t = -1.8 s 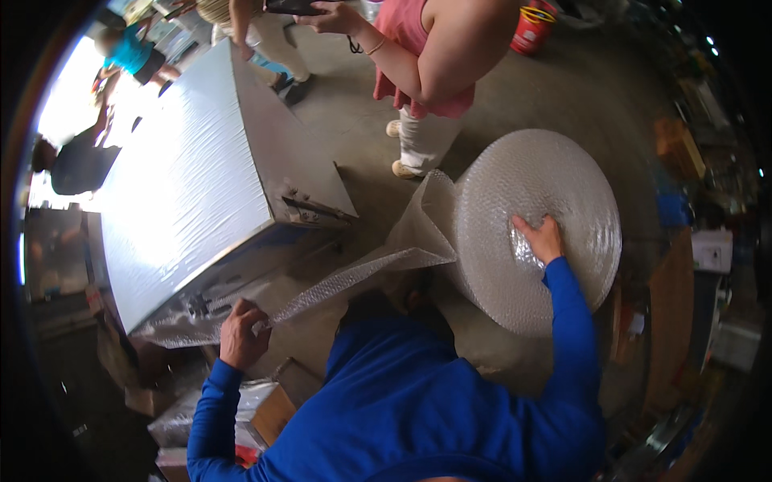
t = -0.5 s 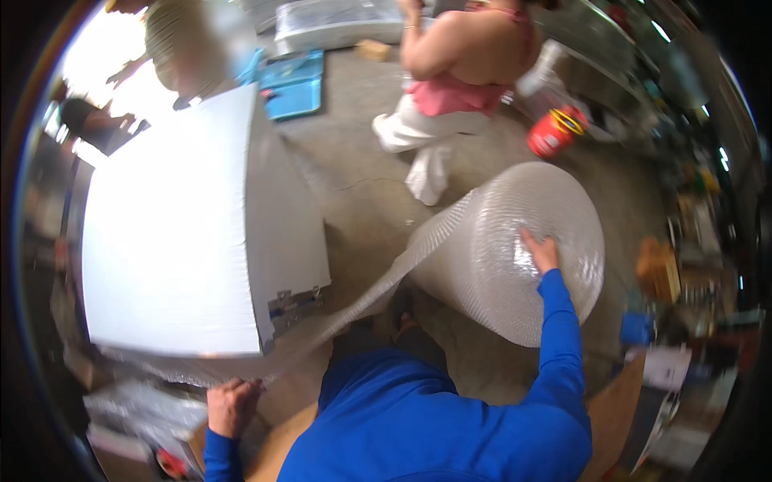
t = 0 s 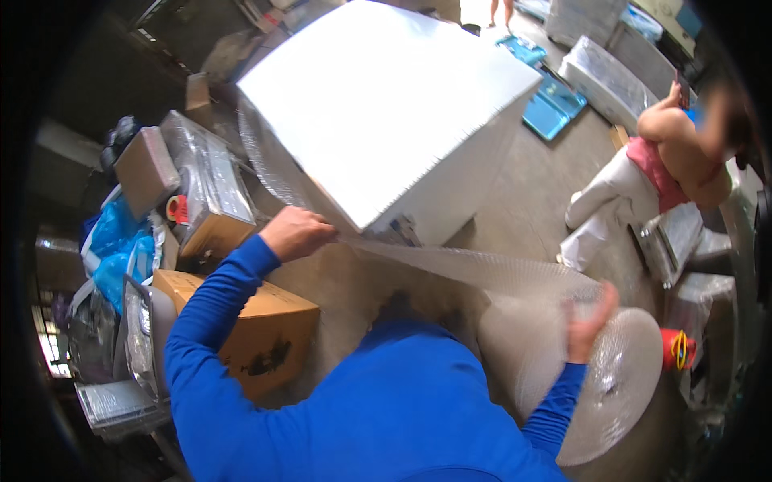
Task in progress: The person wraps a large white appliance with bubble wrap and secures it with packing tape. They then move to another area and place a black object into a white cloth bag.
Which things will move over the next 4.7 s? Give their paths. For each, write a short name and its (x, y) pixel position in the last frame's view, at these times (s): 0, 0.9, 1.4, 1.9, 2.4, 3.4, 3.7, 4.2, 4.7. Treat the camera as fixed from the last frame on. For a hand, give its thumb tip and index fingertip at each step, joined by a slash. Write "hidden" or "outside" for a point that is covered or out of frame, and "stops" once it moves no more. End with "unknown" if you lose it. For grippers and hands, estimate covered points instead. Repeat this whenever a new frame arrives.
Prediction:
large roll of bubble wrap: (579, 374) (503, 340) (489, 323) (543, 342) (584, 412) (606, 386) (608, 386) (623, 414) hidden
left hand: (326, 235)/(320, 233) (226, 115)/(231, 109) (213, 104)/(219, 100) (217, 115)/(225, 108) (342, 242)/(356, 209) (408, 210)/(397, 205) (450, 214)/(440, 206) (597, 297)/(593, 281) (607, 435)/(605, 432)
right hand: (554, 310)/(599, 294) (419, 303)/(431, 310) (403, 304)/(413, 310) (432, 298)/(446, 304) (421, 289)/(443, 295) (590, 394)/(596, 394) (592, 393)/(598, 393) (608, 427)/(610, 425) outside

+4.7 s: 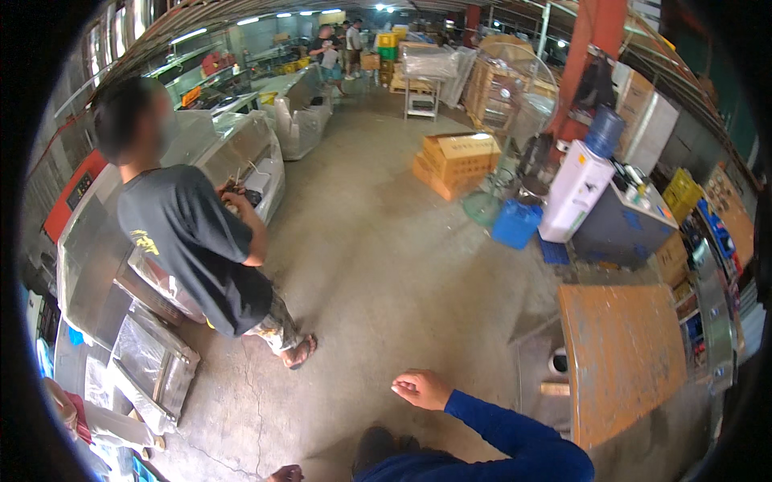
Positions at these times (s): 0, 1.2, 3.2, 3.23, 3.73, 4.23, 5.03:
left hand: (296, 471)/(297, 467) (309, 228)/(306, 234) (315, 59)/(309, 62) (315, 57)/(309, 61) (314, 55)/(312, 57) (310, 54)/(308, 55) (298, 72)/(297, 75)
right hand: (393, 390)/(397, 388) (389, 42)/(388, 36) (341, 59)/(341, 63) (341, 56)/(339, 61) (333, 58)/(333, 59) (326, 59)/(325, 60) (305, 58)/(304, 59)

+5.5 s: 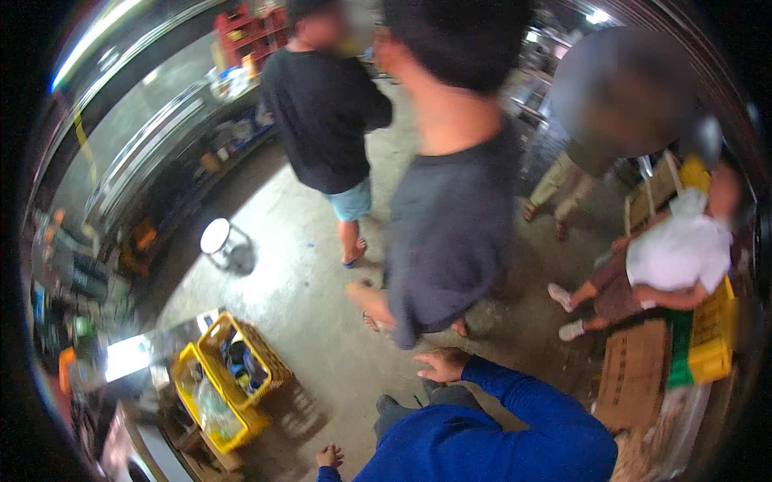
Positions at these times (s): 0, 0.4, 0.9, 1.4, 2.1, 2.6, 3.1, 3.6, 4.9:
left hand: (332, 444)/(333, 445) (320, 391)/(320, 393) (425, 288)/(416, 274) (559, 420)/(555, 419) outside outside (366, 442)/(361, 441) (391, 417)/(391, 422) (418, 98)/(414, 100)
right hand: (420, 375)/(416, 357) (460, 383)/(464, 374) (462, 476)/(455, 479) outside outside outside (527, 431)/(528, 434) (479, 309)/(480, 316) (460, 109)/(463, 110)

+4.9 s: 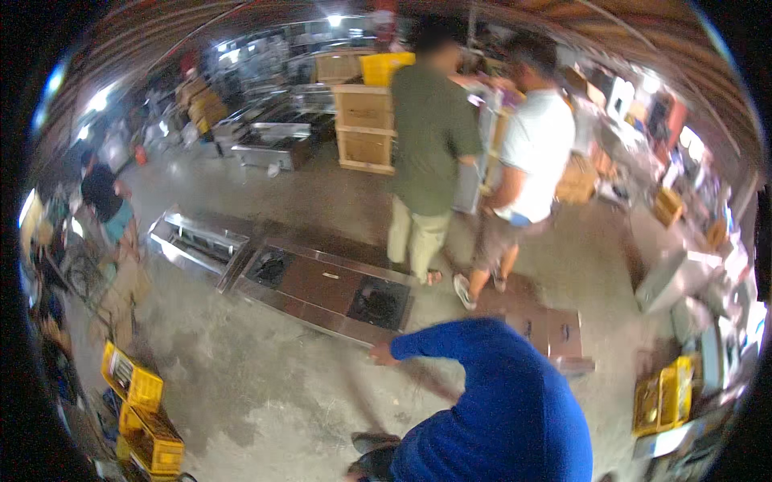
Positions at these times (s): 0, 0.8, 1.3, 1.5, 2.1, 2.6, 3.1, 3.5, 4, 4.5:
white cloth bag: hidden hidden (135, 168) (135, 168) (135, 168) (135, 168) (135, 168) (135, 168) (135, 168) (141, 153)
left hand: (355, 446)/(360, 451) (197, 381)/(199, 387) (132, 289)/(135, 293) (126, 260)/(129, 265) (123, 218)/(124, 222) (125, 174)/(124, 174) (129, 153)/(126, 156) (130, 147)/(128, 148) (126, 147)/(122, 149) (131, 146)/(131, 147)
right hand: (392, 362)/(388, 356) (221, 269)/(225, 270) (188, 258)/(193, 258) (185, 259)/(190, 259) (155, 190)/(157, 190) (164, 191)/(168, 191) (161, 146)/(163, 145) (159, 164)/(161, 165) (147, 139)/(148, 139) (135, 146)/(137, 147)

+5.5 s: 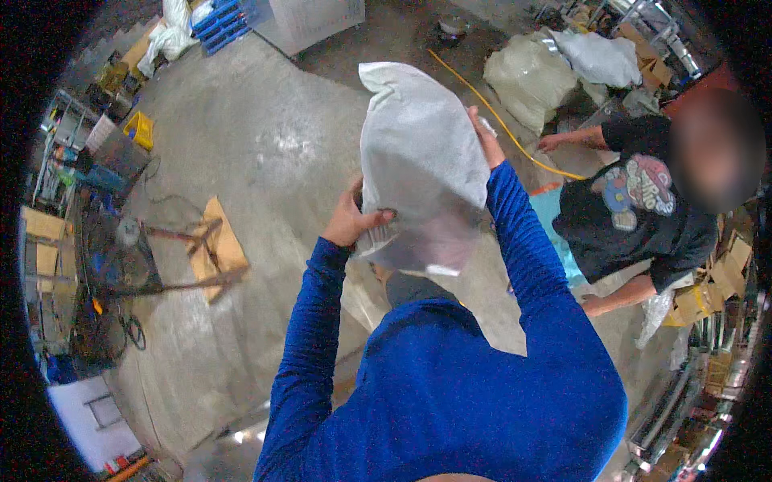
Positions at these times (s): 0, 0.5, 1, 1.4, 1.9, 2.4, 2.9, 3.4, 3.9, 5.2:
white cloth bag: (420, 163) (330, 77) (302, 54) (288, 31) (221, 54) (208, 54) (192, 53) (181, 55) (207, 45) (208, 45)
left hand: (383, 220)/(367, 182) (272, 78)/(269, 60) (237, 23)/(246, 27) outside (182, 11)/(182, 7) (172, 11)/(173, 9) (167, 19)/(166, 18) (154, 38)/(152, 39) (192, 6)/(190, 7) (186, 11)/(185, 14)
right hand: (463, 125)/(458, 119) (308, 52)/(332, 33) (269, 4)/(283, 6) (243, 12)/(253, 4) (207, 23)/(208, 17) (193, 20)/(194, 17) (168, 15)/(167, 14) (169, 11)/(169, 13) (183, 11)/(183, 13) (180, 5)/(179, 6)

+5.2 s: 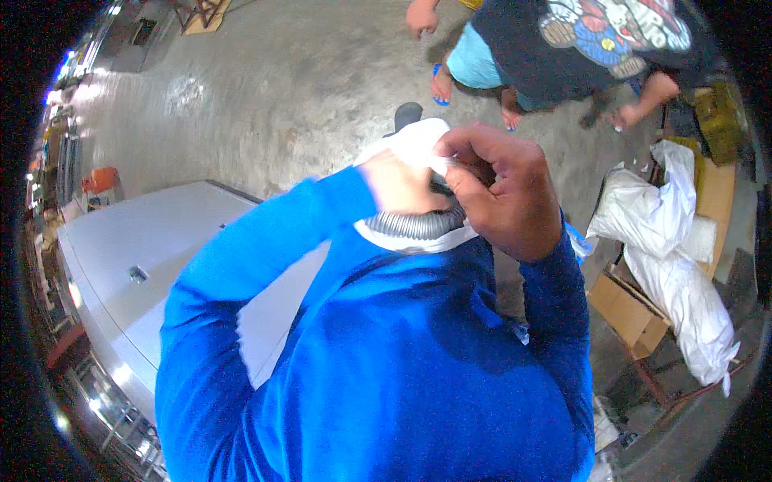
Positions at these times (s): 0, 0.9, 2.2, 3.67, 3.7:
white cloth bag: (413, 181) (416, 174) (558, 116) (653, 374) (653, 378)
left hand: (443, 183)/(444, 172) (374, 243)/(418, 228) (534, 85)/(530, 85) (651, 374)/(650, 377) (652, 378)/(651, 382)
right hand: (453, 165)/(448, 151) (479, 150)/(483, 139) (506, 117)/(517, 113) (650, 373)/(650, 379) (649, 378)/(649, 383)

